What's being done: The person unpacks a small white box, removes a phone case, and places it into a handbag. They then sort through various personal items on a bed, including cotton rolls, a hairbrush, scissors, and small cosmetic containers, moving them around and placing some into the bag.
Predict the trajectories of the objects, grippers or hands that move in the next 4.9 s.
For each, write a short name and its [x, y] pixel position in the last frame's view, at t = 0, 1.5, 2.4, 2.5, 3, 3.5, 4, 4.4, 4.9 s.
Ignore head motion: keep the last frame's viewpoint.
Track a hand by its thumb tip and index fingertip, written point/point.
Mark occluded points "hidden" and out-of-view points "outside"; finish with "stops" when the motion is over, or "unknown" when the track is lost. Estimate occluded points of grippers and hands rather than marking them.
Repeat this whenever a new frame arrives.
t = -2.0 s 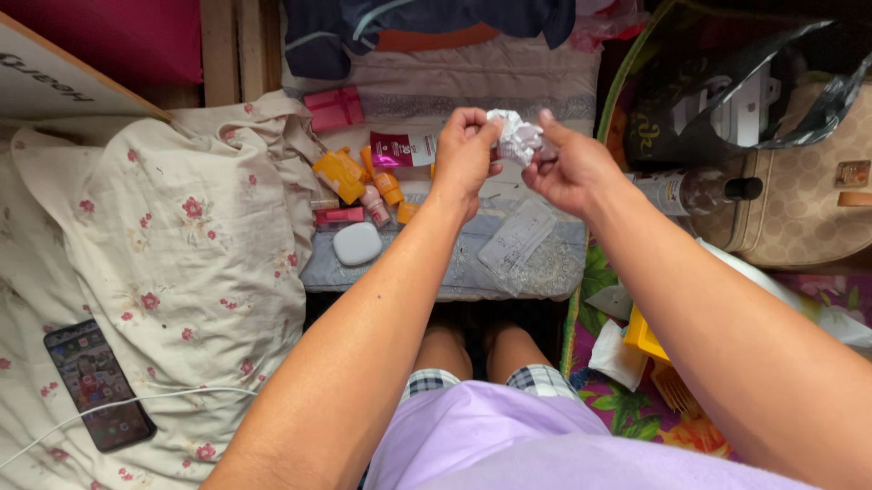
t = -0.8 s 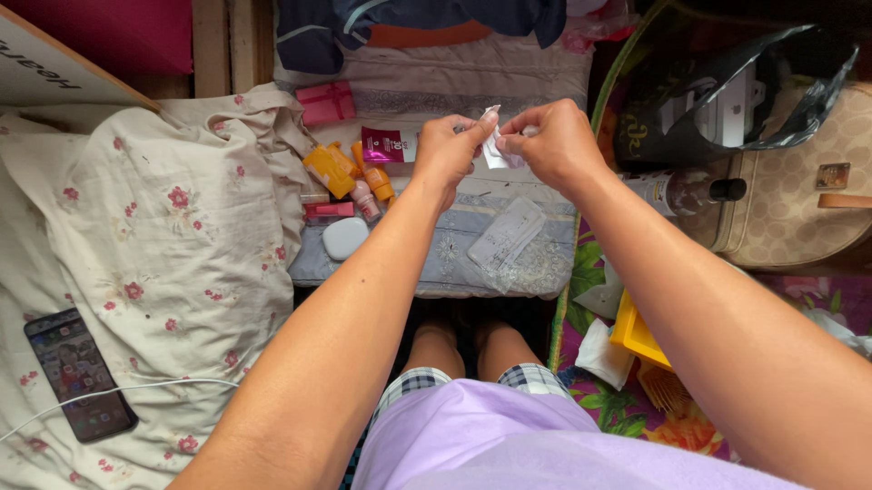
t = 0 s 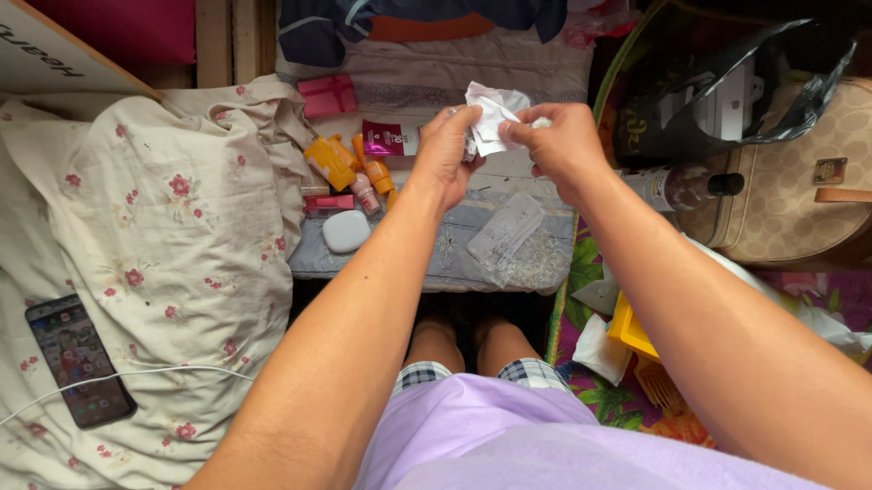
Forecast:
crumpled white tissue: [495, 117] [518, 106] [484, 136] [510, 140] [537, 154] [516, 169] [527, 143] [530, 166] [534, 191]
pink and white spout sachet: [391, 140] [391, 140] [391, 140] [391, 140] [391, 140] [415, 112] [420, 101] [466, 95] [489, 97]
silver cosmetic pen: hidden hidden hidden hidden hidden hidden hidden [419, 144] [451, 145]
left hand: [478, 103]/[480, 109] [492, 98]/[506, 96] [457, 106]/[500, 131] [480, 95]/[529, 133] [468, 157]/[461, 158] [406, 179]/[419, 155] [419, 144]/[402, 117] [451, 151]/[454, 148] [445, 183]/[441, 144]
right hand: [502, 126]/[515, 123] [505, 139]/[523, 143] [487, 133]/[475, 140] [503, 135]/[497, 136] [538, 134]/[540, 154] [508, 157]/[503, 146] [523, 116]/[522, 143] [500, 157]/[499, 159] [514, 162]/[512, 164]

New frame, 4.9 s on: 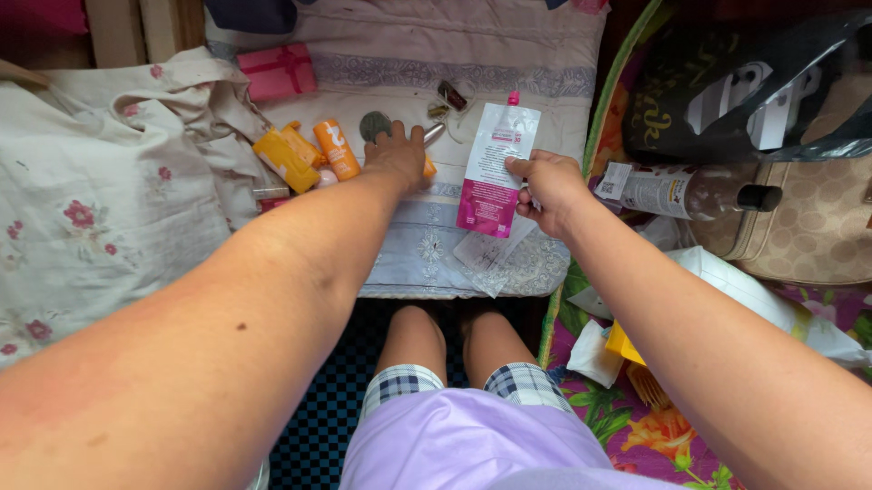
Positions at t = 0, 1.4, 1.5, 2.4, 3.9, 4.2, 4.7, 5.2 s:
crumpled white tissue: [531, 197] [559, 232] [556, 229] [579, 248] hidden hidden hidden [533, 251]
pink and white spout sachet: [497, 167] [549, 222] [546, 217] [556, 282] [651, 315] [702, 321] [661, 332] [661, 332]
silver cosmetic pen: [428, 136] [470, 167] [480, 160] [543, 195] [613, 260] [672, 259] [657, 260] [643, 262]
small orange jar: [428, 167] [461, 167] [464, 164] [532, 203] [621, 242] [682, 252] [665, 248] [651, 244]
left hand: [423, 181]/[416, 133] [483, 179]/[459, 177] [489, 167]/[481, 166] [549, 213]/[542, 192] [629, 269]/[624, 248] [693, 284]/[672, 277] [563, 218]/[567, 209] [335, 239]/[265, 216]
right hand: [507, 162]/[505, 164] [548, 195]/[550, 198] [544, 193]/[545, 189] [551, 199]/[543, 203] [676, 290]/[666, 287] [735, 296]/[723, 295] [650, 246]/[647, 242] [511, 216]/[519, 231]

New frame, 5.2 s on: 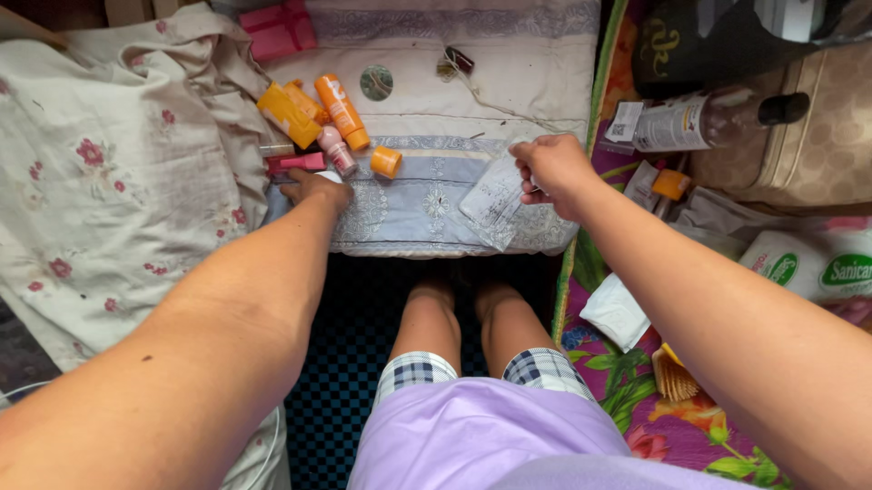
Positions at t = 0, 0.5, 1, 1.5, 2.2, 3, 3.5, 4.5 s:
crumpled white tissue: [534, 184] [436, 202] [453, 187] [462, 178] [508, 171] [686, 255] [630, 235] [636, 201]
white rounded compact case: [324, 181] [407, 171] [409, 155] [416, 146] [470, 123] [728, 220] [712, 228] [712, 228]
bunch of orange cosmetic tubes: [309, 112] [309, 112] [321, 107] [336, 108] [433, 160] [687, 194] [688, 180] [688, 180]
clear flat plastic case: [493, 192] [493, 192] [493, 192] [493, 192] [493, 192] [493, 192] [542, 167] [576, 218]
left hand: [352, 192]/[289, 172] [388, 164]/[402, 173] [342, 115]/[308, 102] [331, 102]/[328, 85] [442, 115]/[453, 140] [681, 208]/[673, 210] [535, 195]/[504, 152] [579, 199]/[583, 189]
right hand: [512, 151]/[520, 165] [408, 173]/[418, 175] [414, 158]/[425, 155] [421, 150]/[429, 148] [490, 118]/[484, 139] [725, 221]/[694, 231] [631, 204]/[629, 205] [600, 202]/[613, 175]

